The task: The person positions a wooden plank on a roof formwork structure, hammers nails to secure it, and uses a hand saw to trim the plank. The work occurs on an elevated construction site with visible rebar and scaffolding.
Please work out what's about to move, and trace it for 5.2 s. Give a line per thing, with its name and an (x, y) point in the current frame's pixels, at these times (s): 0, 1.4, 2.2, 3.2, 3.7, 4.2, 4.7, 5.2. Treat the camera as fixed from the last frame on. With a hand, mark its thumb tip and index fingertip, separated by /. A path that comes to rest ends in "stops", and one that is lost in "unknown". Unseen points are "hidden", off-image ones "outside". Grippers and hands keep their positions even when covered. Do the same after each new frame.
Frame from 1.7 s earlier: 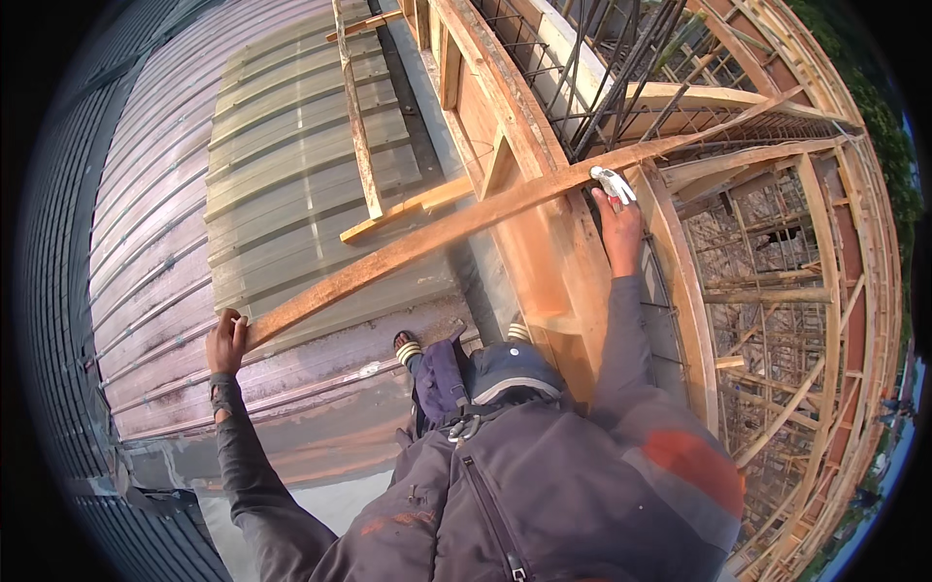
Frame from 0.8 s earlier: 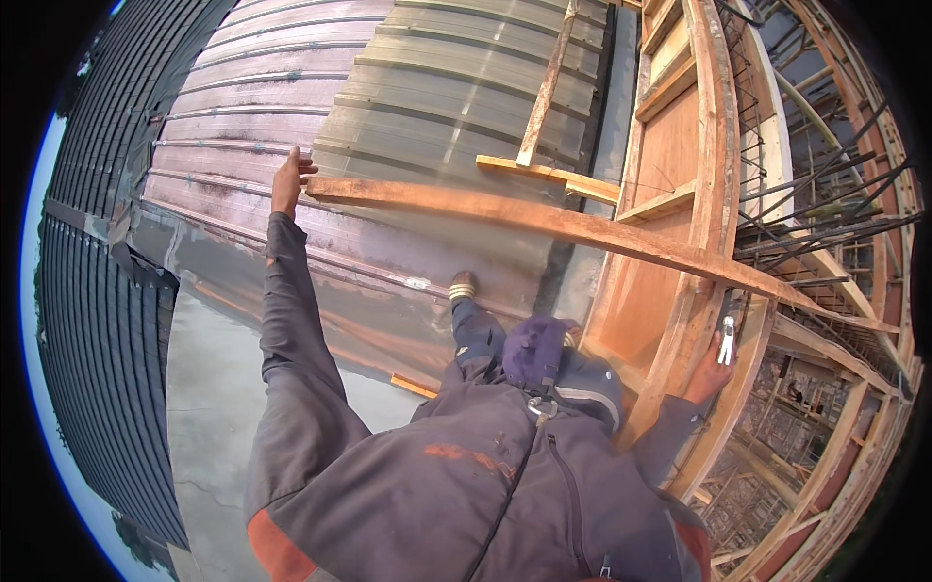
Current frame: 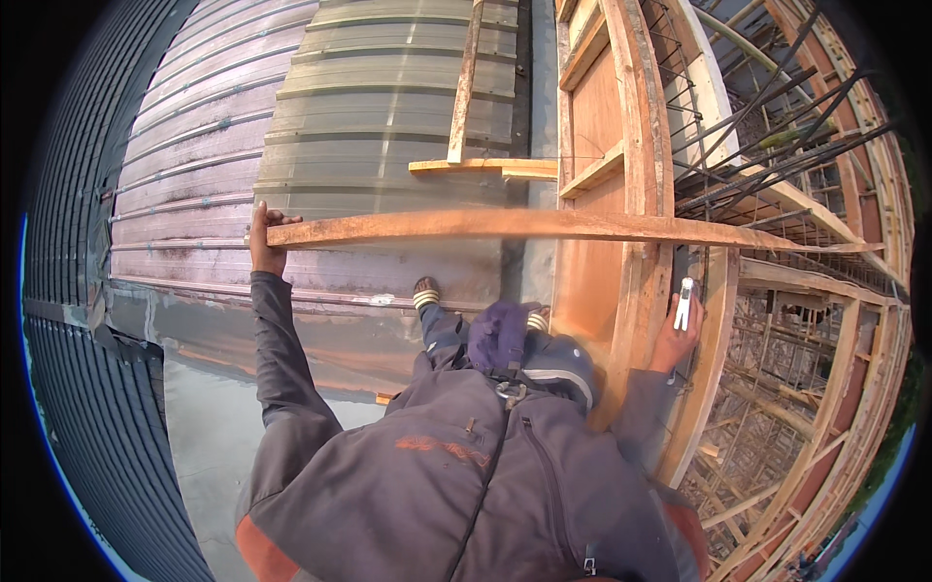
long wooden plank: (568, 224) (694, 202) (683, 217) (619, 201) stops
claw hammer with blue grip: (681, 316) (655, 323) (656, 320) (668, 325) (670, 319) stops
left hand: (255, 204)/(274, 216) (438, 186)/(421, 152) (437, 181)/(423, 152) (450, 187)/(435, 158) (450, 187)/(443, 155) stops
right hand: (675, 297)/(687, 290) (643, 301)/(654, 289) (650, 302)/(656, 292) (666, 301)/(668, 295) stops

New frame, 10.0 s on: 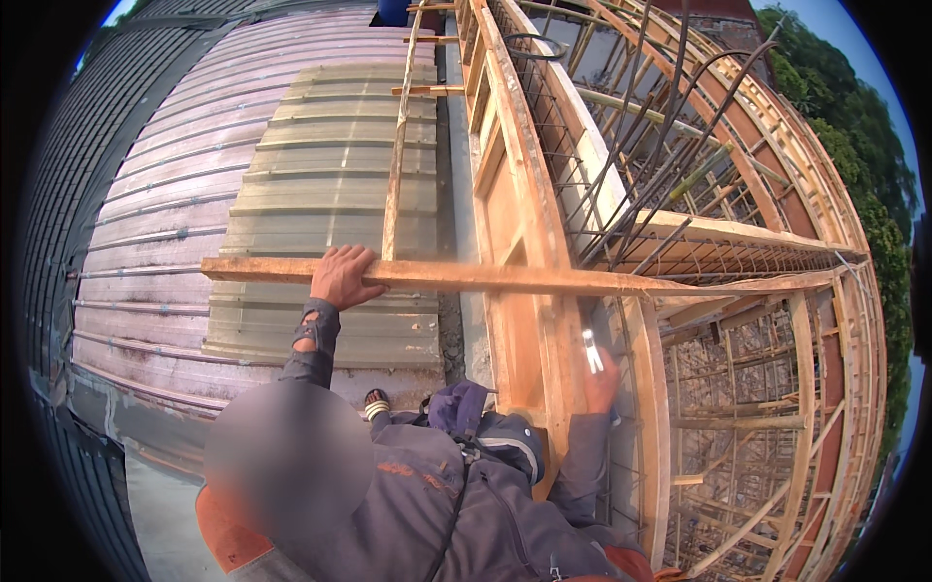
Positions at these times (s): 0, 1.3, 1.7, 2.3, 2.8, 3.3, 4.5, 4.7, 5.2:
long wooden plank: (524, 279) (522, 280) (520, 278) (534, 278) (590, 277) (732, 319) (739, 342) stops
claw hammer with blue grip: (596, 364) (596, 365) (597, 365) (591, 368) (583, 364) (597, 346) (647, 401) (648, 393) (645, 385)
left hand: (380, 288)/(370, 262) (382, 288)/(371, 262) (380, 287)/(370, 261) (376, 289)/(365, 262) (409, 260)/(413, 218) (665, 265)/(655, 263) (668, 392)/(662, 398) (670, 388)/(665, 394) (665, 380)/(666, 383)
right hand: (587, 354)/(592, 349) (587, 354)/(591, 352) (586, 353)/(591, 351) (586, 357)/(589, 351) (561, 342)/(570, 341) (587, 321)/(604, 312) (690, 401)/(679, 395) (686, 390)/(676, 392) (672, 383)/(661, 386)

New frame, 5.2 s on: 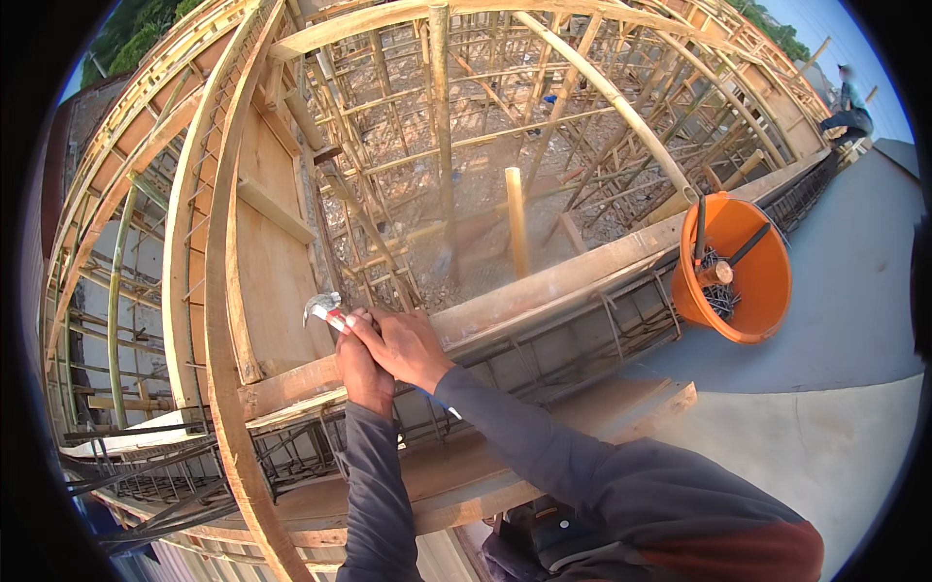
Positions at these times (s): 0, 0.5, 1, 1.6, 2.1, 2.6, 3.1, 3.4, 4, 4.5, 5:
claw hammer with blue grip: (371, 348) (376, 358) (361, 348) (371, 372) (374, 363) (382, 357) (382, 367) (380, 366) (368, 371) stops
left hand: (357, 315)/(363, 306) (359, 325)/(363, 321) (350, 316)/(355, 314) (358, 337)/(363, 338) (360, 329)/(365, 325) (372, 319)/(373, 319) (376, 320)/(376, 320) (372, 321)/(374, 322) (361, 325)/(363, 328) stops
right hand: (353, 323)/(366, 324) (355, 337)/(365, 328) (347, 322)/(364, 326) (354, 349)/(367, 336) (368, 352)/(369, 327) (378, 352)/(373, 323) (378, 356)/(379, 330) (377, 356)/(380, 331) (364, 360)/(374, 340) stops

